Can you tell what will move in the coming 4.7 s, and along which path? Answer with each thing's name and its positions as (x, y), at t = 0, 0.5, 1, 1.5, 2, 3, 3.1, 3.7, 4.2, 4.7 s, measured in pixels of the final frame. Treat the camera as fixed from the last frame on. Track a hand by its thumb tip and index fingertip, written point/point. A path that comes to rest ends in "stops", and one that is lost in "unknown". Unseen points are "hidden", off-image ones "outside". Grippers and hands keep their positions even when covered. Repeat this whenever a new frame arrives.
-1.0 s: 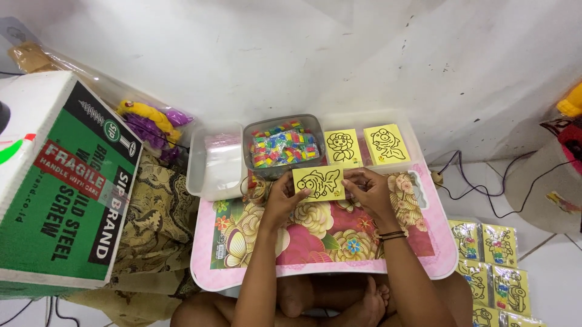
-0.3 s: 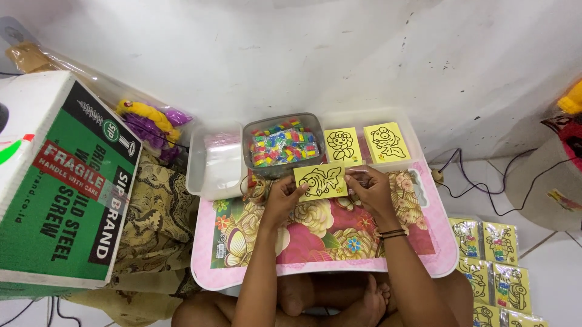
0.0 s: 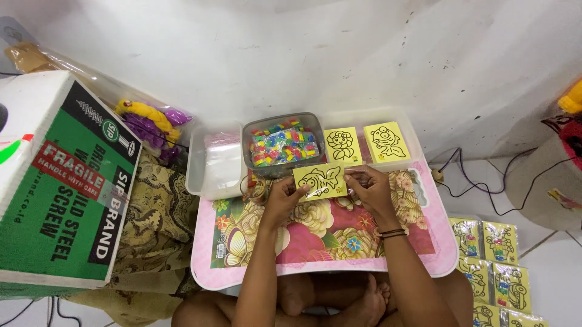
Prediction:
left hand: (311, 185)/(311, 188) (311, 188)/(310, 189) (306, 183)/(307, 183) (307, 183)/(308, 182) (307, 183)/(307, 183) (305, 188)/(308, 177) (306, 188)/(309, 176) (314, 187)/(313, 178) (309, 186)/(309, 182) (309, 187)/(309, 187)
right hand: (347, 179)/(346, 174) (343, 179)/(343, 173) (351, 176)/(344, 171) (365, 167)/(351, 161) (389, 170)/(374, 174) (271, 192)/(267, 189) (271, 192)/(265, 189) (293, 181)/(292, 176) (350, 200)/(357, 203) (353, 203)/(356, 202)

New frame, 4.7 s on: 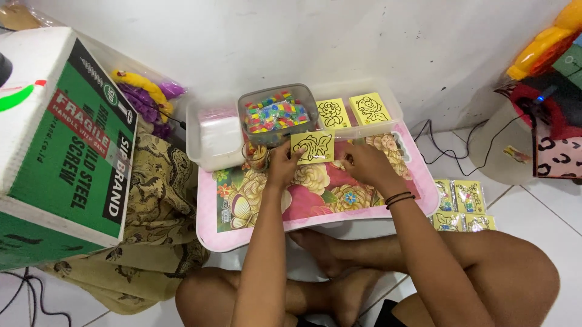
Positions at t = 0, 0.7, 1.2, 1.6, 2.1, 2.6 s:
right hand: (346, 161)/(347, 161) (346, 158)/(350, 158) (358, 160)/(361, 160) (359, 165)/(356, 156) (371, 157)/(363, 149) (394, 111)/(384, 118)

